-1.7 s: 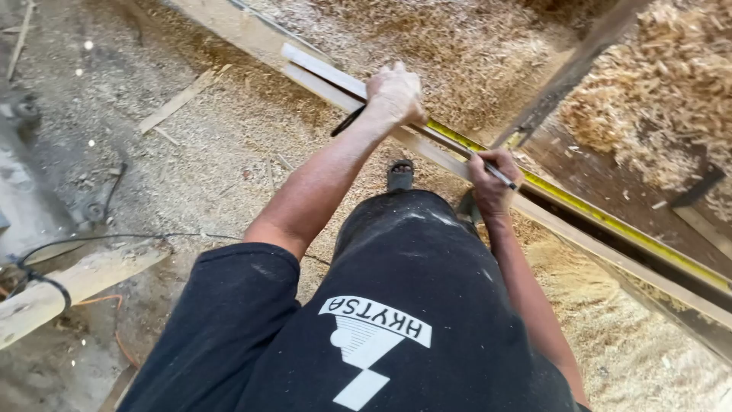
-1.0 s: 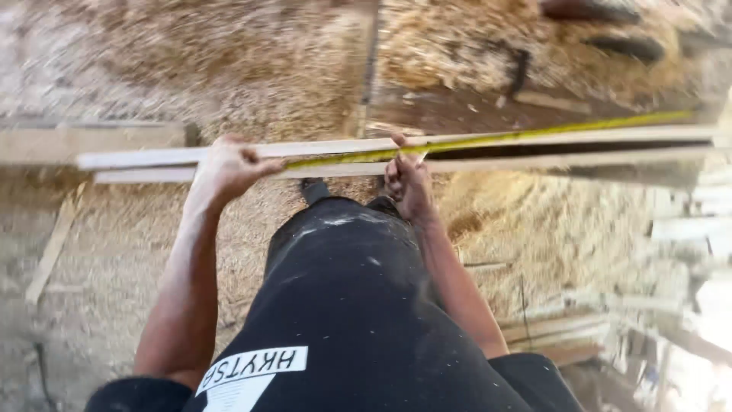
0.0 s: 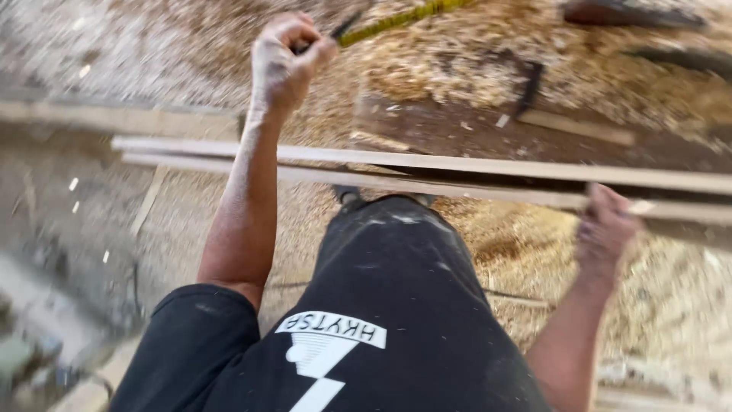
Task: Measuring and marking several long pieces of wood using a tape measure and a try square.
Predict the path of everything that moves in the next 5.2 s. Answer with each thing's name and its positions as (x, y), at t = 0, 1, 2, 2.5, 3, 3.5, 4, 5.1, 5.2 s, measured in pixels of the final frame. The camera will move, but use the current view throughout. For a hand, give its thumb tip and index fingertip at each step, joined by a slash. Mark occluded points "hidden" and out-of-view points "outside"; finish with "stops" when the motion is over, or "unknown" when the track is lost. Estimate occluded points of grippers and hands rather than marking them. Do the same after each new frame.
black tape measure with yellow blade: (301, 47) (252, 180) (498, 110) stops
metal try square with dark handle: (551, 114) (581, 81) (508, 236) (402, 194) (416, 179) (419, 195) (419, 196) (291, 172) (284, 173)
white pen with black cap: (633, 207) (617, 61) hidden hidden (440, 283) (460, 235) (449, 177) (411, 172) (388, 164)
left hand: (329, 47)/(316, 54) (274, 172)/(264, 176) (369, 151)/(371, 137) (365, 177)/(372, 178) (407, 138)/(427, 127) (409, 155)/(426, 138) (409, 156)/(424, 138) (281, 136)/(287, 124) (276, 137)/(280, 126)
right hand: (597, 187)/(595, 190) (576, 88)/(605, 70) (500, 279)/(506, 262) (333, 233)/(345, 226) (449, 270)/(429, 266) (464, 223)/(449, 223) (446, 162)/(446, 155) (405, 158)/(403, 150) (384, 150)/(380, 142)

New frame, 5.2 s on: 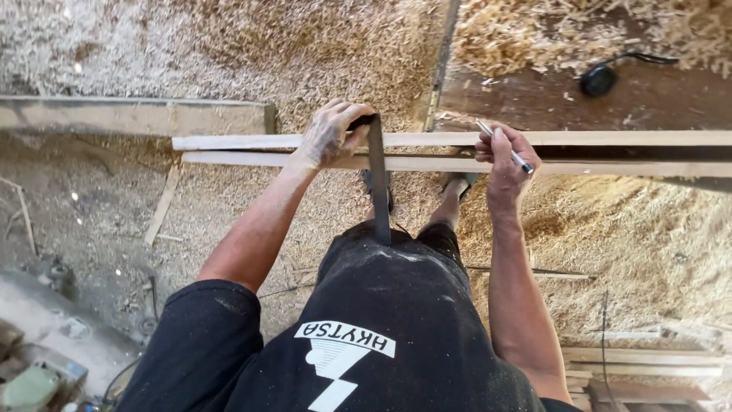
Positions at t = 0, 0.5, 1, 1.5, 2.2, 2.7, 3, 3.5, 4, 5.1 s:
metal try square with dark handle: (377, 167) (363, 170) (364, 169) (363, 171) (246, 131) (258, 213) (235, 179) (206, 143) stops
white pen with black cap: (504, 147) (416, 153) (397, 146) (399, 158) (508, 134) (282, 200) (257, 158) (224, 102) (220, 100) (165, 109)
left hand: (364, 127)/(371, 114) (355, 131)/(362, 116) (352, 138)/(362, 114) (353, 138)/(361, 116) (185, 114)/(192, 115) (256, 198)/(255, 206) (241, 198)/(228, 185) (197, 169)/(208, 170) (201, 162)/(211, 166) (206, 162)/(213, 166)
right hand: (501, 131)/(493, 123) (401, 143)/(400, 138) (380, 138)/(379, 131) (386, 149)/(381, 147) (492, 115)/(479, 131) (279, 213)/(261, 200) (250, 141)/(242, 137) (223, 119)/(226, 121) (223, 120)/(225, 122) (165, 129)/(171, 124)

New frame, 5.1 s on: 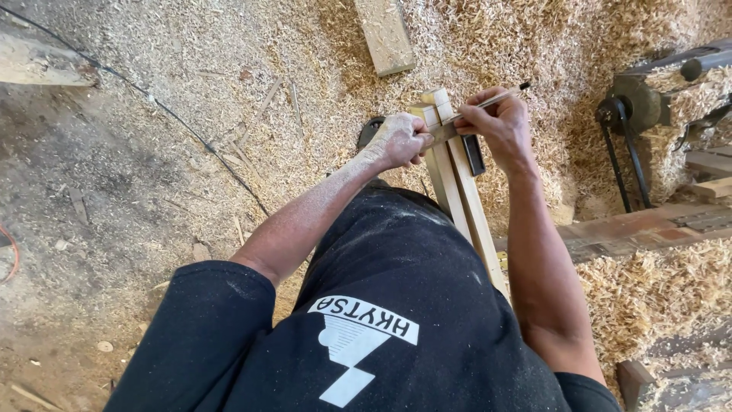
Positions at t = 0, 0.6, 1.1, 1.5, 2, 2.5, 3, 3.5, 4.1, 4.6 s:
metal try square with dark handle: (448, 132) (450, 131) (450, 131) (451, 138) (464, 143) (463, 131) (472, 125) (472, 123) stops
white pen with black cap: (489, 103) (493, 101) (516, 94) (499, 157) (438, 191) (466, 181) (497, 180) (512, 139) (473, 104) (470, 110)
left hand: (428, 138)/(426, 146) (426, 137)/(426, 148) (427, 138)/(422, 148) (433, 146)/(426, 149) (437, 177)/(448, 171) (422, 163)/(420, 156) (435, 154)/(436, 148) stops
right hand: (466, 105)/(469, 104) (467, 104)/(469, 107) (484, 95)/(484, 98) (483, 155)/(484, 168) (440, 171)/(453, 180) (447, 175)/(449, 172) (481, 167)/(479, 170) (507, 136)/(488, 151) (445, 116)/(445, 116) (452, 116)/(452, 116)

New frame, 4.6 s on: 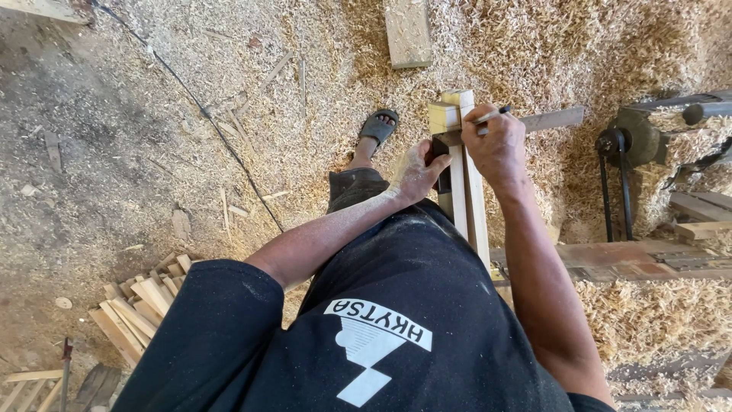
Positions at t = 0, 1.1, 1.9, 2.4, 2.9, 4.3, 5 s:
metal try square with dark handle: (492, 126) (521, 325) outside outside outside outside outside
white pen with black cap: (489, 116) hidden outside outside outside outside outside
left hand: (449, 156)/(444, 151) (474, 315)/(482, 301) (458, 361)/(517, 363) (464, 350)/(494, 346) outside outside outside
right hand: (470, 119)/(470, 119) (465, 333)/(476, 326) outside outside outside outside outside

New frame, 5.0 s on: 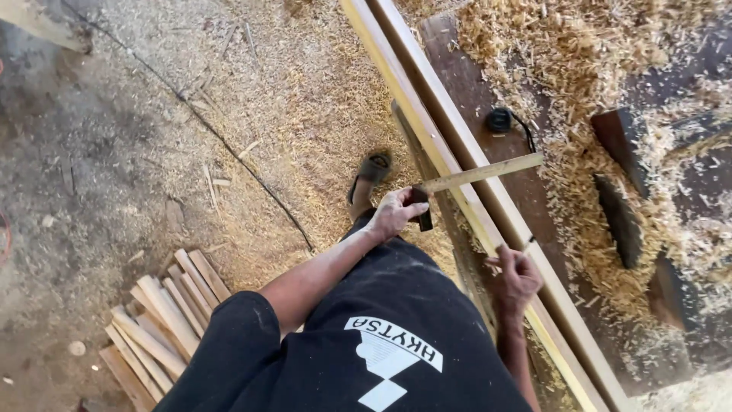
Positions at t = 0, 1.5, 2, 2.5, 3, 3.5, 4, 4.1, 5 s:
black tape measure with yellow blade: (499, 120) (499, 120) (499, 120) (499, 120) (499, 120) (499, 118) (462, 120) (434, 114) (341, 136)
metal try square with dark handle: (460, 180) (424, 100) (432, 104) (419, 109) (555, 142) (560, 191) stops
white pen with black cap: (524, 247) (476, 170) (498, 113) (481, 104) (597, 191) (507, 119) (477, 101) (451, 111) hidden
left hand: (425, 206)/(430, 196) (452, 152)/(441, 130) (367, 126)/(362, 134) (408, 117)/(401, 130) (366, 102)/(366, 104) (374, 123)/(371, 119) (385, 124)/(395, 84) (396, 133)/(423, 74) (345, 143)/(352, 142)
right hand: (506, 248)/(500, 253) (452, 179)/(475, 152) (480, 114)/(478, 106) (463, 113)/(465, 105) (567, 180)/(581, 174) (493, 128)/(513, 115) (456, 100)/(458, 105) (425, 118)/(427, 122) (436, 224)/(432, 225)

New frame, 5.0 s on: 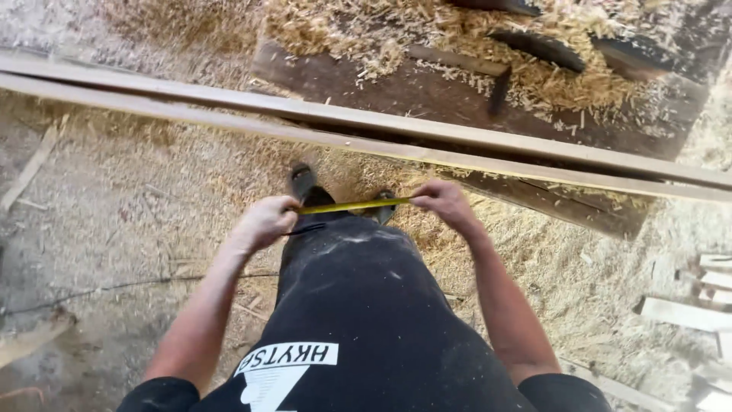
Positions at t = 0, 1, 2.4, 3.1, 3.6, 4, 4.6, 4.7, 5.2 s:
black tape measure with yellow blade: (286, 214) (202, 112) (228, 120) (225, 119) (227, 121) (193, 108) (6, 92) (7, 93) (43, 94)
white pen with black cap: hidden (474, 136) (336, 146) (341, 146) (354, 144) (429, 142) (324, 108) (325, 110) (326, 119)
left hand: (294, 214)/(298, 206) (216, 123)/(215, 122) (242, 125)/(220, 110) (241, 126)/(220, 110) (240, 123)/(221, 114) (197, 118)/(186, 115) (44, 102)/(24, 96) (45, 104)/(21, 96) (76, 101)/(44, 98)
right hand: (415, 197)/(413, 200) (451, 150)/(450, 150) (318, 141)/(318, 140) (324, 138)/(323, 139) (336, 132)/(334, 139) (412, 143)/(420, 138) (316, 126)/(316, 127) stops

